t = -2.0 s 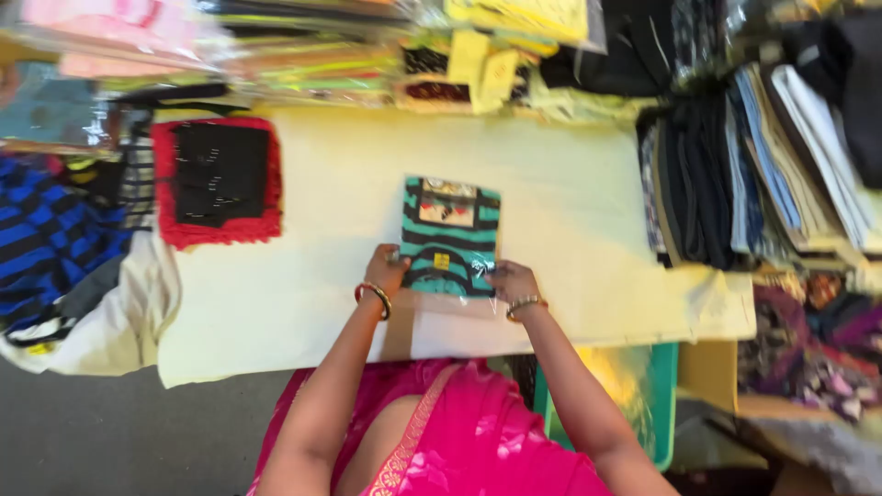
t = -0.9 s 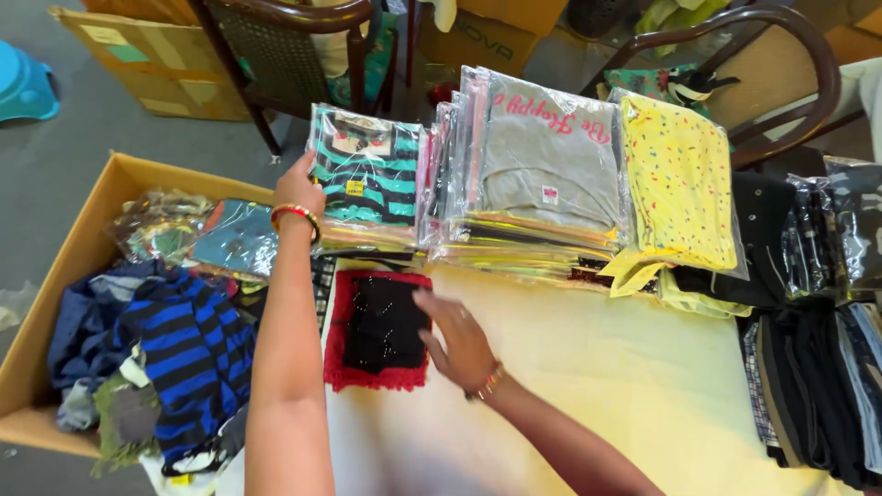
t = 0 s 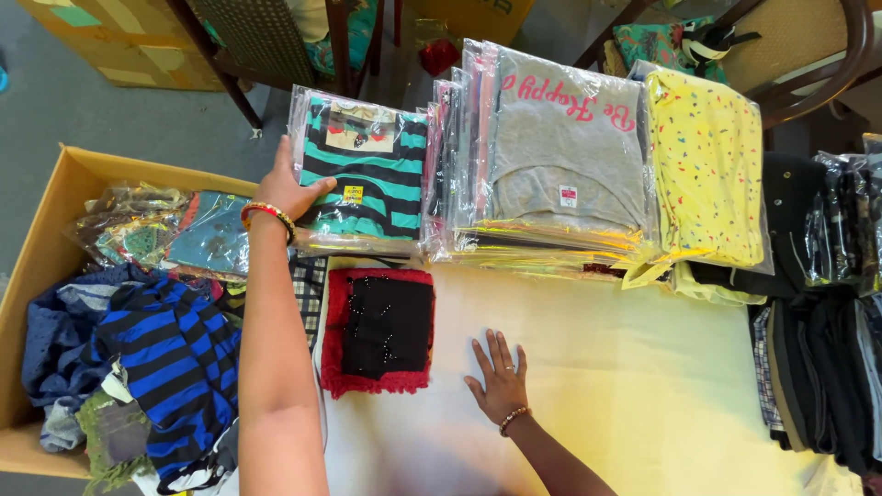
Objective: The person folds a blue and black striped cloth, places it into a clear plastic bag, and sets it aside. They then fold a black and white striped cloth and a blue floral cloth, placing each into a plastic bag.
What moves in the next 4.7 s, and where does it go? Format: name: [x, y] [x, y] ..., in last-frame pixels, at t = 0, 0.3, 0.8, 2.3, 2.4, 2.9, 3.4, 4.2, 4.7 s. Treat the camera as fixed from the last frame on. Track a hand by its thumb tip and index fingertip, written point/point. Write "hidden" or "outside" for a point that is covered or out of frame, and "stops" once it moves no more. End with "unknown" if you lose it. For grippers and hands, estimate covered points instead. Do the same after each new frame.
bagged teal and black striped shirt: [360, 171] [361, 166] [354, 182] [344, 195] stops
left hand: [334, 185]/[289, 136] [338, 112]/[292, 78] [342, 126]/[311, 111] [394, 262]/[373, 228] [408, 329]/[394, 299] outside/[512, 465] outside outside [460, 479]/[462, 456]
right hand: [466, 376]/[475, 340] [467, 375]/[475, 339] [466, 373]/[473, 338] [462, 370]/[469, 336] [460, 370]/[466, 334] [576, 451]/[579, 419] outside [751, 484]/[782, 487] [709, 463]/[727, 452]

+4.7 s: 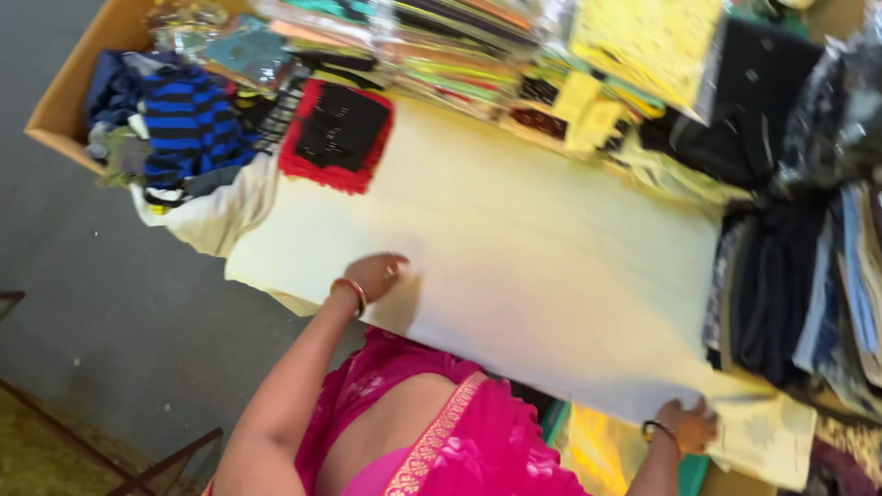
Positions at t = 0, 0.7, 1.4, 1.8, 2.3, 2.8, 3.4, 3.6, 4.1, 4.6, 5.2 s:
blue and black striped shirt: [190, 124] [205, 131] [552, 229] [480, 269] [489, 199] [534, 235] [510, 249] [524, 247] [498, 241] [506, 215] [503, 216]
left hand: [397, 276]/[406, 262] [198, 188]/[181, 188] [489, 255]/[484, 249] [527, 233]/[518, 232] [451, 50]/[432, 67] [423, 224]/[422, 224] [395, 262]/[411, 260] [398, 232]/[412, 224] [422, 132]/[429, 123] [399, 231]/[383, 212] [395, 231]/[399, 205]
right hand: [678, 398]/[705, 395] [500, 301]/[506, 278] [511, 270]/[533, 255] [466, 298]/[497, 260] [613, 266]/[610, 256] [593, 330]/[593, 321] [573, 341]/[582, 338] [606, 337]/[622, 344] [664, 271]/[679, 264] [528, 323]/[544, 304] [571, 319]/[572, 314]

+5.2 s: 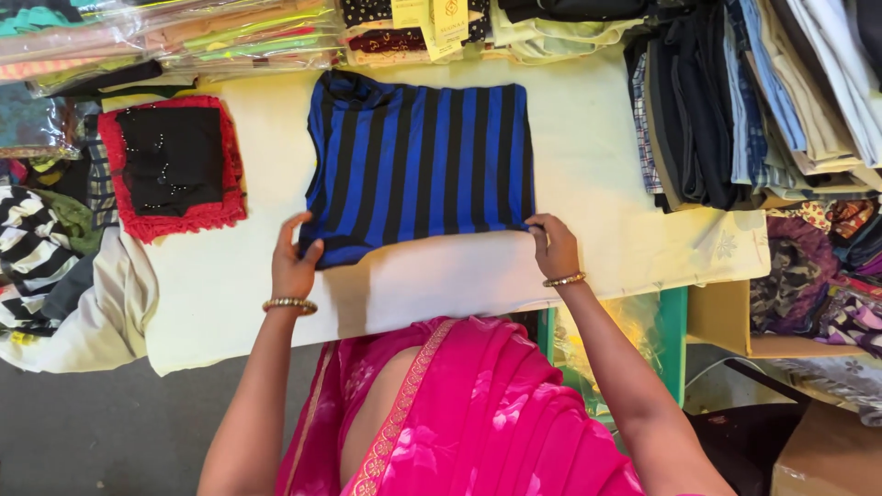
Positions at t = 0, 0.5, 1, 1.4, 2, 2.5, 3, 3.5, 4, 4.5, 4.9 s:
blue and black striped shirt: [418, 165] [425, 164] [427, 162] [427, 163] [427, 208] [432, 210] [440, 206] [434, 218] [430, 224] [432, 219] [431, 207]
left hand: [320, 242]/[308, 215] [328, 215]/[336, 213] [330, 213]/[297, 202] [328, 212]/[311, 193] [376, 263]/[367, 237] [365, 234]/[353, 211] [370, 160]/[367, 134] [340, 163]/[339, 152] [334, 224]/[342, 216] [324, 196]/[314, 186] [370, 185]/[360, 153]
right hand: [536, 226]/[534, 221] [532, 213]/[529, 206] [517, 221]/[549, 195] [530, 205]/[548, 186] [489, 251]/[496, 214] [529, 210]/[537, 184] [510, 144]/[508, 120] [530, 158]/[526, 149] [538, 188]/[529, 179] [534, 174]/[539, 164] [496, 164]/[504, 139]

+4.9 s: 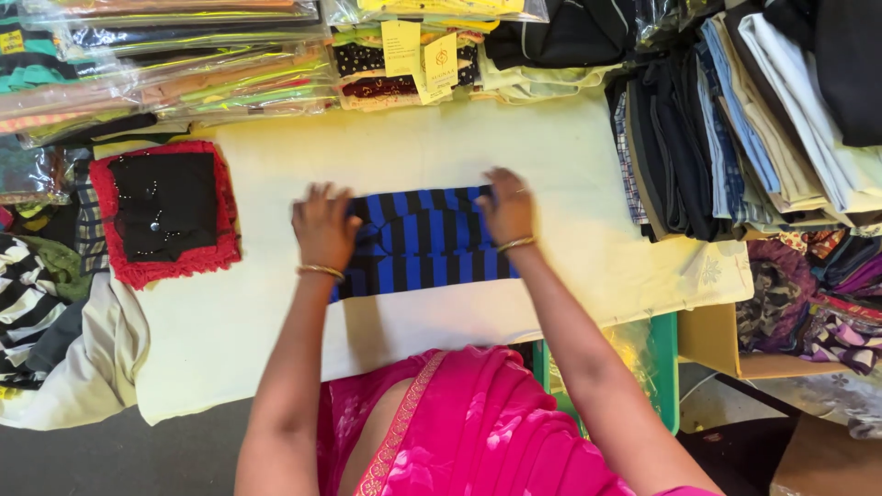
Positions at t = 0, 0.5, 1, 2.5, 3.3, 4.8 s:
blue and black striped shirt: [418, 241] [414, 231] [414, 231] [365, 255] [370, 251] [426, 226]
left hand: [357, 221]/[347, 191] [370, 253]/[357, 219] [370, 247]/[358, 214] [377, 317]/[343, 294] [342, 277]/[310, 267] [381, 191]/[358, 163]
right hand: [479, 197]/[485, 174] [498, 211]/[511, 180] [503, 205]/[515, 175] [349, 207]/[330, 211] [353, 214]/[344, 202] [462, 169]/[466, 146]

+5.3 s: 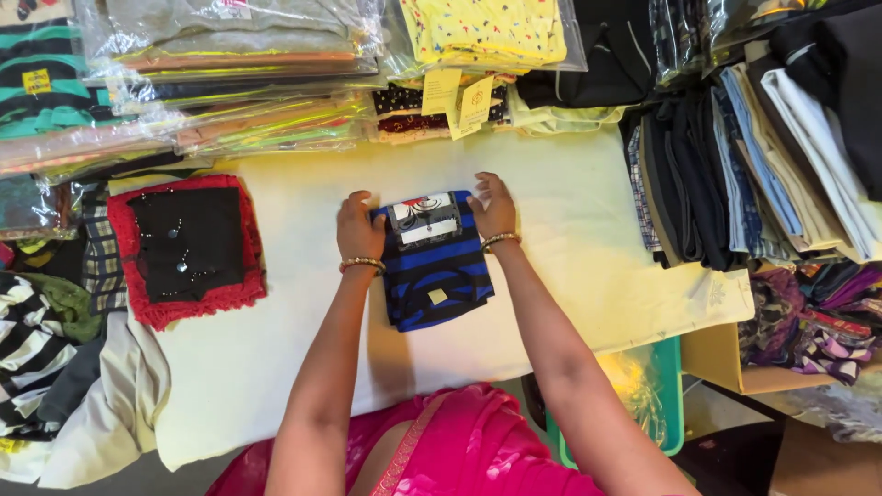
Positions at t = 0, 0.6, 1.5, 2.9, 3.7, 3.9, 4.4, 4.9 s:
blue and black striped shirt: [431, 259] [427, 262] [422, 262] [426, 269] [426, 269] [426, 269] [426, 278] [429, 277]
left hand: [388, 217]/[373, 203] [426, 261]/[417, 224] [395, 313]/[379, 296] [432, 257]/[423, 226] [433, 261]/[422, 226] [428, 270]/[419, 235] [403, 328]/[374, 295] [402, 320]/[399, 304]
right hand: [470, 201]/[478, 178] [446, 237]/[462, 194] [475, 287]/[483, 286] [431, 253]/[437, 214] [431, 252]/[441, 216] [441, 260]/[451, 222] [468, 313]/[481, 277] [477, 301]/[485, 263]

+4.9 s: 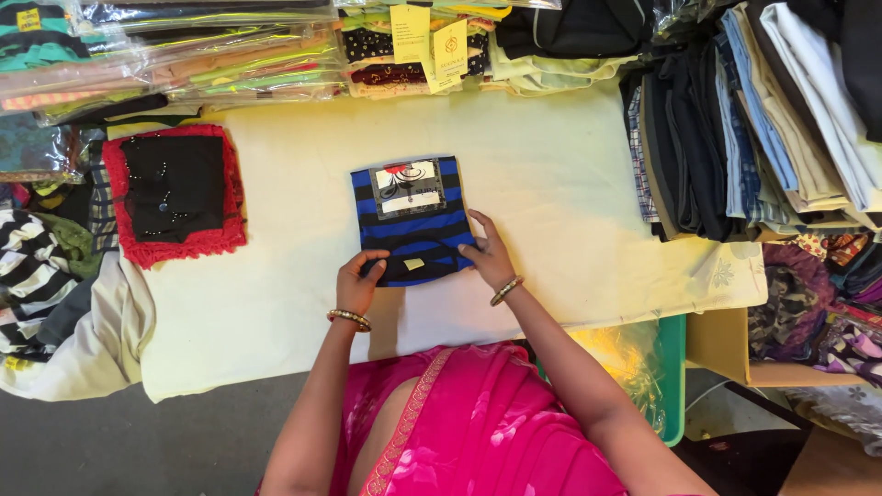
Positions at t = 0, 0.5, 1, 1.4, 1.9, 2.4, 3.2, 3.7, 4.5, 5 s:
blue and black striped shirt: [411, 220] [424, 250] [422, 216] [442, 134] [378, 196] [381, 192] [424, 153] [418, 204] [416, 189] [416, 189]
left hand: [383, 263]/[381, 247] [353, 206]/[376, 211] [358, 183]/[376, 187] [446, 254]/[446, 225] [353, 268]/[356, 263] [351, 231]/[324, 209] [379, 197]/[378, 177] [393, 247]/[392, 235] [374, 260]/[374, 251] [425, 256]/[426, 248]
right hand: [461, 248]/[471, 211] [496, 197]/[479, 193] [487, 163]/[469, 178] [371, 163]/[393, 166] [442, 221]/[439, 213] [416, 231]/[422, 220] [482, 185]/[480, 176] [465, 231]/[475, 208] [586, 346]/[622, 336] [575, 338]/[588, 316]

